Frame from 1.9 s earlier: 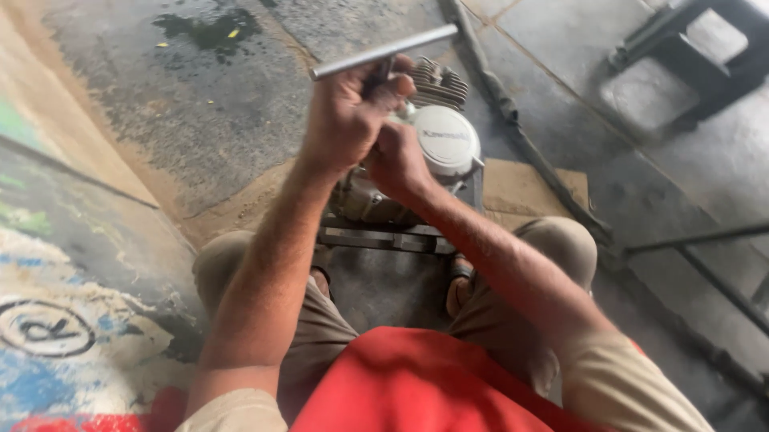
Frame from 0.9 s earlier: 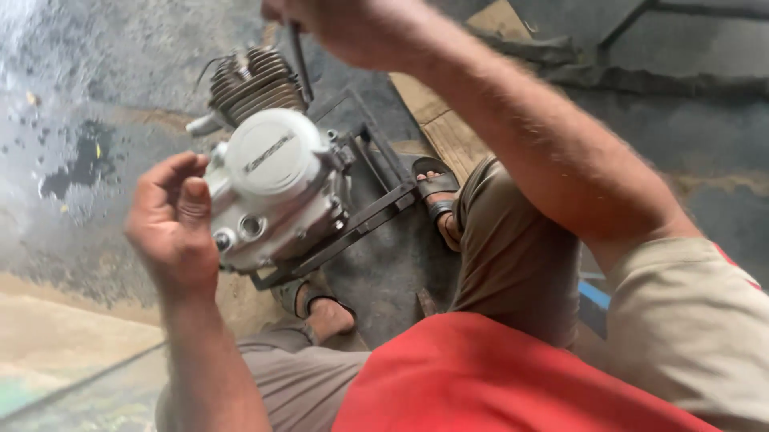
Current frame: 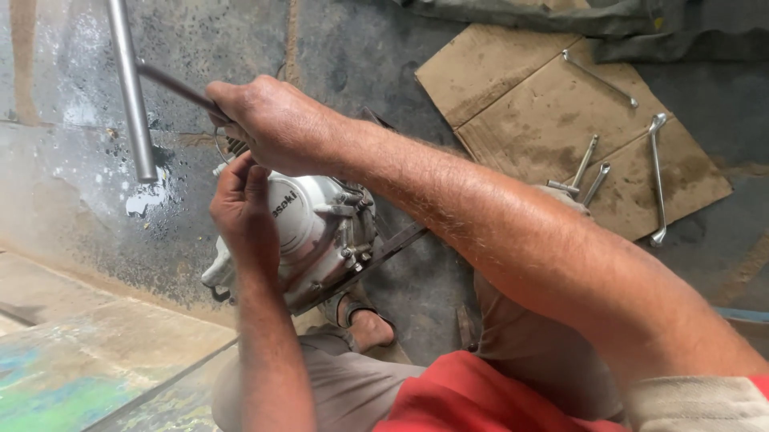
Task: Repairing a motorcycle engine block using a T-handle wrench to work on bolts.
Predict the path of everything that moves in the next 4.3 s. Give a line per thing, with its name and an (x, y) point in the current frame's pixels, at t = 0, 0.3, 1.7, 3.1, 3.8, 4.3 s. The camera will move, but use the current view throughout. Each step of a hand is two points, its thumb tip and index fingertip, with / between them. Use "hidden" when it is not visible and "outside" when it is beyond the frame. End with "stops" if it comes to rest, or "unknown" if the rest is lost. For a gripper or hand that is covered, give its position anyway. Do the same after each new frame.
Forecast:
steel T-handle wrench: (174, 84) (177, 70) (130, 72) (186, 104) (187, 108) (176, 81)
left hand: (259, 163)/(261, 152) (261, 165)/(267, 157) (263, 168)/(263, 158) (262, 147)/(263, 151) (260, 142)/(267, 141) (243, 145)/(244, 137)
right hand: (225, 129)/(228, 123) (225, 118)/(227, 115) (214, 114)/(200, 117) (203, 154)/(196, 144) (192, 171)/(217, 140) (209, 133)/(219, 116)

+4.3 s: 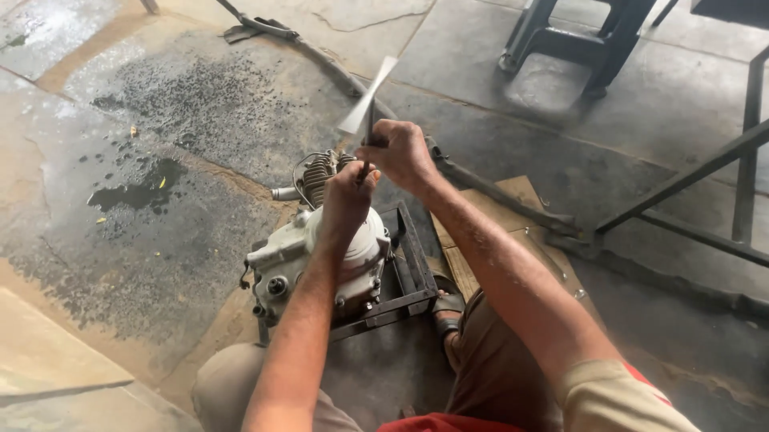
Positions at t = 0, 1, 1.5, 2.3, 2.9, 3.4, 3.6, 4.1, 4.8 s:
steel T-handle wrench: (369, 118) (360, 125) (357, 129) (358, 127) (361, 131) (365, 131) (383, 116) (370, 128) (362, 127)
right hand: (359, 153)/(370, 149) (349, 148)/(351, 146) (349, 151)/(349, 145) (352, 139)/(347, 132) (356, 141)/(366, 74) (383, 123)/(359, 98) (353, 113)/(360, 114) (368, 95)/(379, 65) (357, 101)/(356, 87)

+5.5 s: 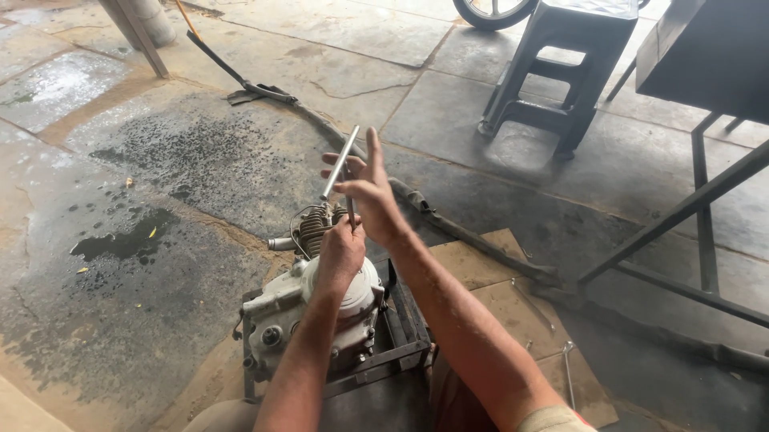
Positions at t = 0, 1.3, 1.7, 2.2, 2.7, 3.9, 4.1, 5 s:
steel T-handle wrench: (347, 184) (342, 180) (362, 171) (367, 178) (362, 188) (355, 186) (361, 186) (361, 170)
right hand: (341, 181)/(372, 127) (330, 179)/(362, 129) (337, 167)/(348, 175) (352, 155)/(356, 122) (358, 172)/(337, 151) (363, 171)/(362, 136) (351, 166)/(347, 171) (343, 155)/(344, 168)

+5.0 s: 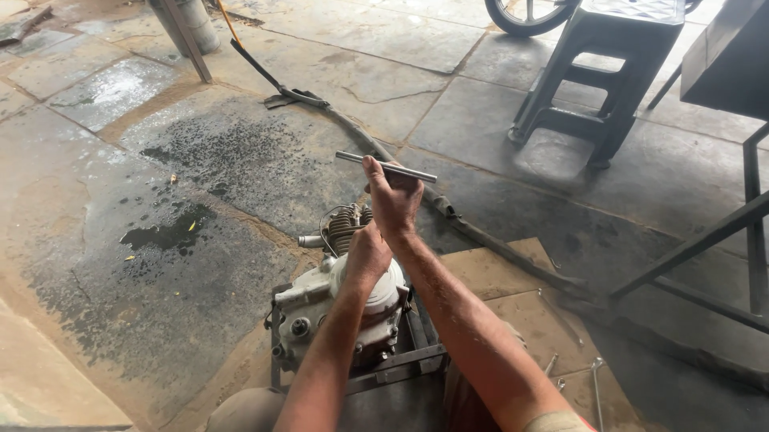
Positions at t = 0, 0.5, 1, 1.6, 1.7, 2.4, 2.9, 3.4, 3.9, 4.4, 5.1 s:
steel T-handle wrench: (384, 175) (392, 175) (397, 175) (390, 182) (400, 188) (420, 204) (395, 211) (410, 218) (406, 215) (410, 223) (412, 223)
left hand: (393, 232)/(390, 227) (393, 227)/(388, 225) (394, 231)/(392, 227) (403, 238)/(398, 241) (415, 249)/(412, 248) (415, 263)/(411, 257) (414, 267)/(404, 263) (421, 259)/(411, 252) (417, 256)/(412, 249) (417, 260)/(410, 255) (414, 261)/(408, 255)
right hand: (368, 159)/(369, 173) (372, 158)/(372, 174) (381, 159)/(387, 180) (388, 186)/(392, 189) (395, 193)/(400, 193) (423, 219)/(415, 212) (398, 229)/(406, 219) (402, 227)/(411, 230) (404, 236)/(404, 230) (403, 237)/(404, 232) (397, 230)/(400, 235)

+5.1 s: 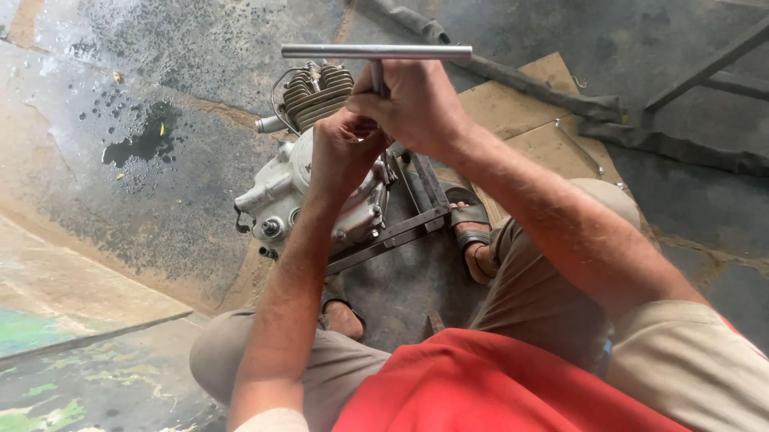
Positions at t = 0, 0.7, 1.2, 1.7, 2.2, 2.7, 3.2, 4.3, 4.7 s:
steel T-handle wrench: (377, 74) (381, 66) (375, 86) (368, 67) (366, 86) (354, 92) (363, 97) (326, 19) (275, 78)
left hand: (395, 127)/(387, 120) (398, 128)/(397, 132) (392, 123)/(390, 120) (387, 112)/(386, 116) (313, 94)/(311, 77) (305, 117)/(308, 126) (314, 116)/(317, 115) (317, 127)/(313, 128) (312, 123)/(316, 127)
right hand: (352, 93)/(360, 99) (326, 66)/outside (302, 61)/(318, 51) (305, 17)/(350, 41) (326, 34)/outside (316, 43)/outside (318, 45)/outside (301, 0)/outside (267, 59)/(255, 49)

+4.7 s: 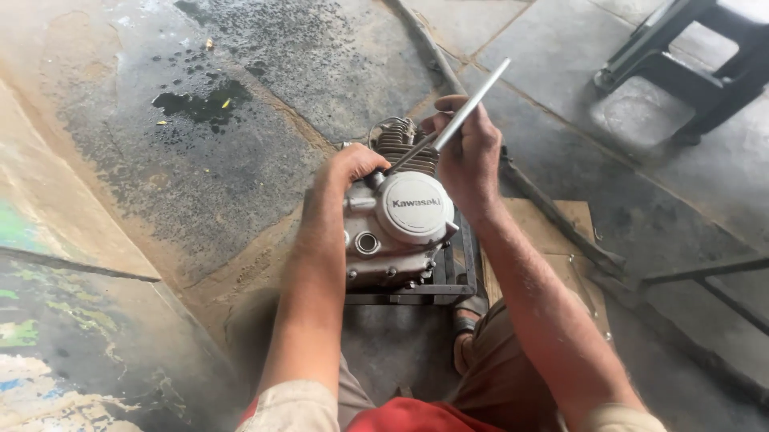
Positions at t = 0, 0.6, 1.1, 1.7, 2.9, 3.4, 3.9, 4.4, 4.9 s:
steel T-handle wrench: (442, 130) (425, 132) (427, 128) (467, 112) (428, 112) (415, 106) (417, 115) (410, 111) (407, 111)
left hand: (388, 167)/(385, 171) (390, 170)/(386, 169) (392, 175)/(384, 171) (395, 176)/(385, 171) (391, 169)/(389, 172) (401, 178)/(399, 179) (405, 178)/(401, 174) (403, 176)/(398, 178) (406, 176)/(398, 179)
right hand: (447, 115)/(442, 105) (424, 123)/(414, 106) (432, 110)/(423, 102) (465, 101)/(459, 93) (413, 119)/(426, 121) (403, 127)/(405, 120) (402, 124)/(400, 106) (394, 120)/(397, 110) (401, 123)/(404, 121)

